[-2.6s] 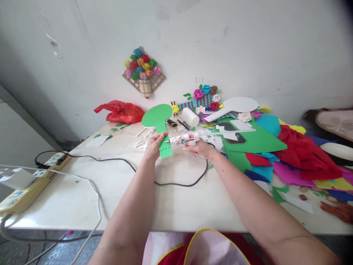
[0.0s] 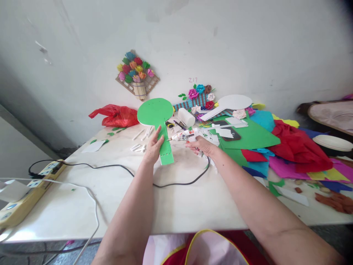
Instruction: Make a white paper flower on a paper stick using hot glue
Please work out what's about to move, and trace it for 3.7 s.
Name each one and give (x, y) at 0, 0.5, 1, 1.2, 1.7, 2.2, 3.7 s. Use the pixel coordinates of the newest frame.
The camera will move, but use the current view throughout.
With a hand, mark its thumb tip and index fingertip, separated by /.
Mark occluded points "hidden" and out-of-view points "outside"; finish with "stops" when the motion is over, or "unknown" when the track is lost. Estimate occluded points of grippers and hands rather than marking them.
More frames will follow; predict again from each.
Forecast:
green paddle-shaped cutout: (157, 120) (153, 120) (151, 121) (150, 120) (159, 119) (170, 124) (151, 122)
white hot glue gun: (189, 136) (186, 137) (186, 140) (187, 139) (195, 129) (197, 128) (182, 144)
left hand: (165, 137)/(161, 126) (162, 136)/(157, 126) (160, 135)/(154, 127) (160, 135)/(154, 126) (167, 138)/(159, 127) (171, 144)/(171, 135) (161, 137)/(157, 129)
right hand: (185, 146)/(190, 145) (183, 149)/(188, 148) (184, 151)/(188, 149) (188, 150)/(191, 149) (188, 135)/(188, 133) (189, 134)/(190, 134) (187, 148)/(184, 141)

